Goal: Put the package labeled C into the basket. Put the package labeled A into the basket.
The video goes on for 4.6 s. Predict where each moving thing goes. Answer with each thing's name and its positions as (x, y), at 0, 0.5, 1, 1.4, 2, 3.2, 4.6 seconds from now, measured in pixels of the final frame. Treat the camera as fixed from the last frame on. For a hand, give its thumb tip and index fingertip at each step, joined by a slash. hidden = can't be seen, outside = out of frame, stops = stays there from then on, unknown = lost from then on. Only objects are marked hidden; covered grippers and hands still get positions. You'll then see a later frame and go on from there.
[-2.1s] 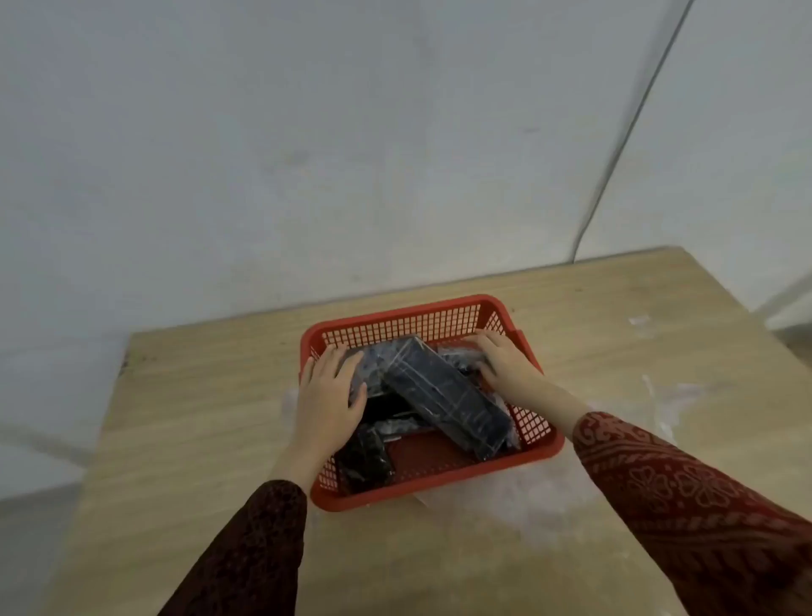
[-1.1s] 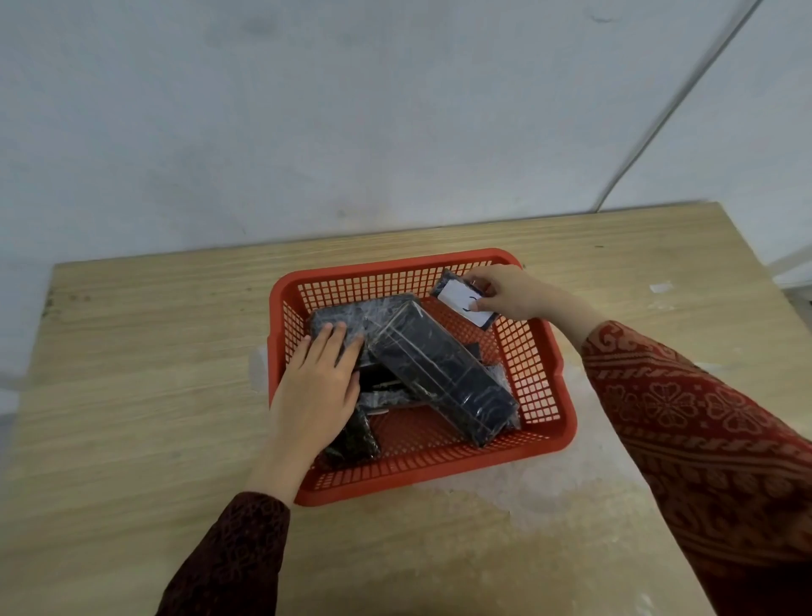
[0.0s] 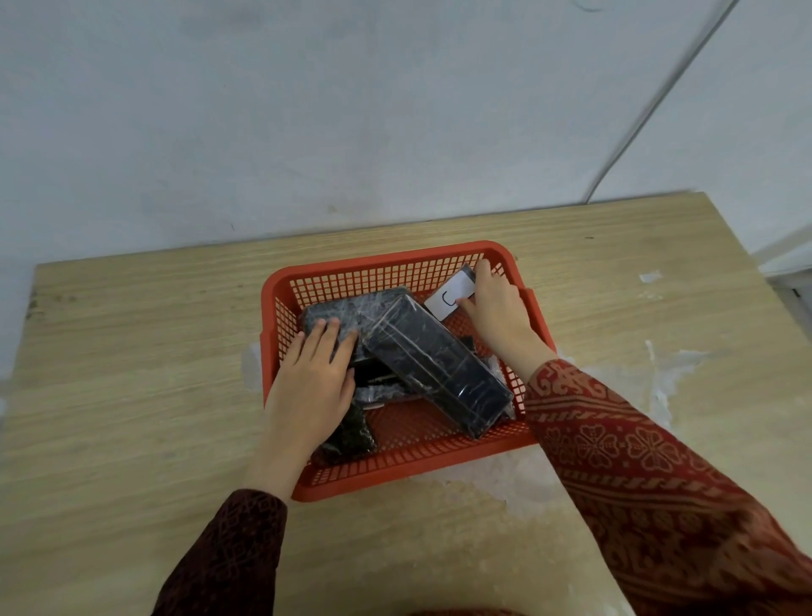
small black package labeled A: (467, 343) (467, 328) (467, 314) (468, 302) (466, 321) stops
small narrow package labeled A: (496, 371) (496, 371) (496, 371) (496, 371) (496, 371) (496, 371) (475, 366)
long black box labeled A: (439, 365) (439, 365) (439, 365) (439, 365) (439, 365) (568, 310) (603, 398)
left hand: (344, 374)/(345, 332) (345, 374)/(344, 333) (345, 376)/(344, 333) (346, 376)/(346, 333) (346, 376)/(345, 333) (447, 461)/(438, 436) (444, 462)/(434, 454)
right hand: (466, 300)/(479, 275) (463, 305)/(447, 291) (459, 344)/(438, 327) (474, 303)/(462, 293) (474, 324)/(464, 305) (551, 366)/(600, 304) (487, 383)/(482, 360)

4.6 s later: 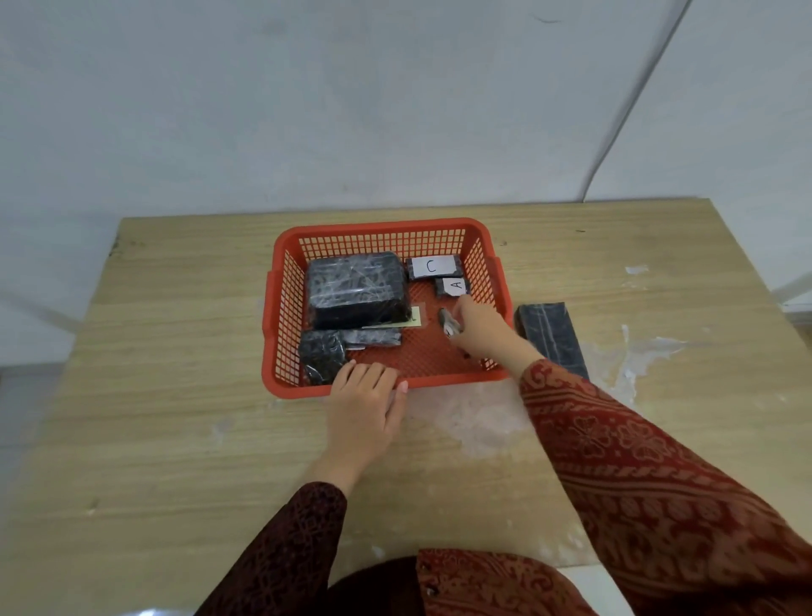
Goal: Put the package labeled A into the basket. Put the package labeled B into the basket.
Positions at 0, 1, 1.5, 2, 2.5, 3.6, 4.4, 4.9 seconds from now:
small narrow package labeled A: (450, 325) (436, 305) (443, 302) stops
chunky black package labeled C: (322, 354) (322, 354) (322, 354) (321, 345) (394, 311) (452, 347) (444, 339) (457, 324)
left hand: (399, 382)/(396, 381) (326, 341)/(327, 334) (323, 342)/(324, 336) (317, 337)/(317, 327) (317, 336)/(320, 329) (318, 339)/(323, 341) (318, 339)/(322, 340) (327, 342)/(328, 344)
right hand: (453, 334)/(453, 316) (452, 305)/(444, 290) (362, 345)/(355, 324) (325, 370)/(328, 327) (396, 321)/(399, 310) (454, 364)/(452, 325) (438, 355)/(449, 323) (393, 357)/(385, 327)

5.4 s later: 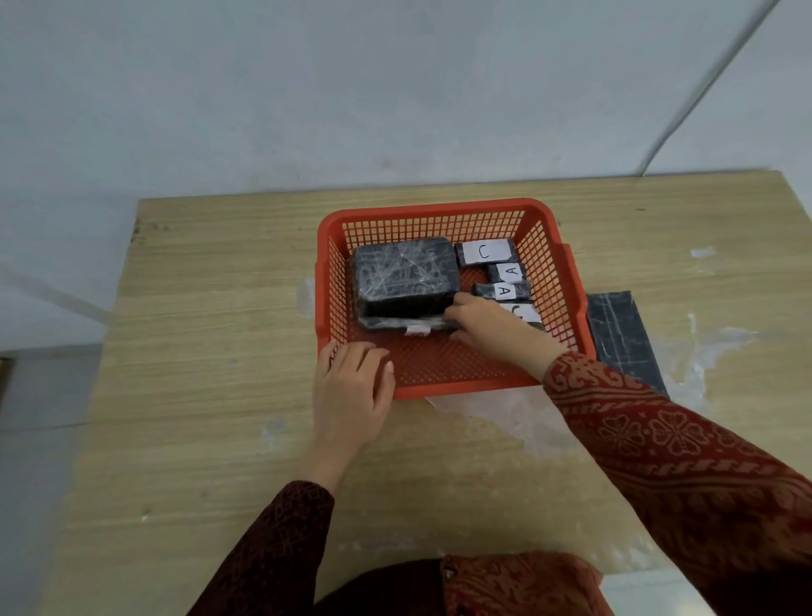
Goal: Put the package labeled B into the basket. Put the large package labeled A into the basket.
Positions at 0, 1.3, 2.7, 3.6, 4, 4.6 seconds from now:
thin black package labeled B: (411, 324) (485, 365) (482, 359) stops
large wrapped package labeled A: (405, 276) (405, 276) (436, 299) (459, 285) (420, 282) (406, 262)
left hand: (385, 363)/(384, 357) (387, 362)/(390, 364) (405, 318)/(369, 268) (427, 316)/(413, 292) (423, 295)/(378, 250) (397, 301)/(383, 253)
right hand: (458, 337)/(452, 323) (514, 355)/(508, 345) (474, 297)/(475, 275) (478, 283)/(502, 263) (454, 292)/(472, 285) (442, 286)/(451, 259)

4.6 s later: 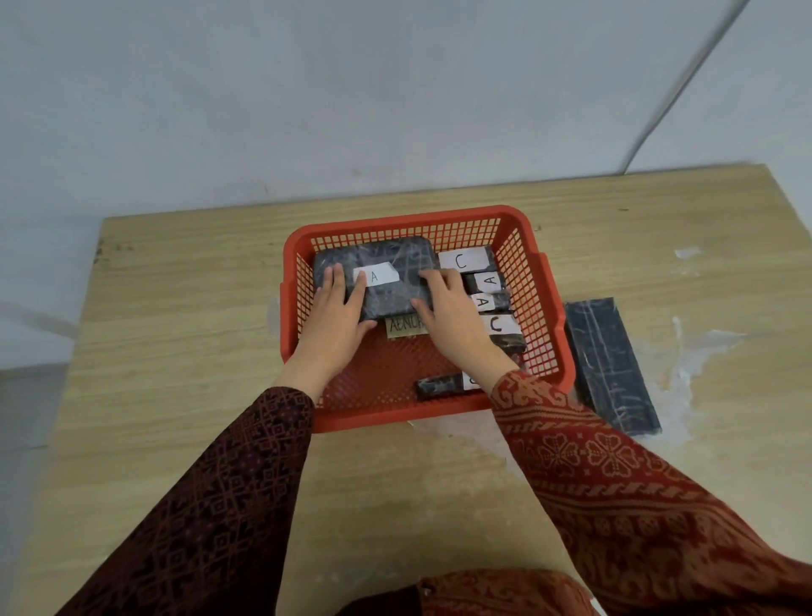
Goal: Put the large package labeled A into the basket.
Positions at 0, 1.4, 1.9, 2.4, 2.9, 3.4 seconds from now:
long black box labeled A: (612, 366) (728, 363) (564, 315) (420, 341) (400, 347) (399, 347)
left hand: (371, 317)/(354, 268) (685, 339)/(674, 302) (534, 298)/(512, 280) (400, 383)/(356, 317) (369, 385)/(339, 321) (371, 370)/(366, 339)
right hand: (416, 301)/(425, 271) (771, 379)/(739, 369) (637, 288)/(617, 281) (473, 308)/(481, 314) (445, 349)/(464, 324) (449, 357)/(448, 342)

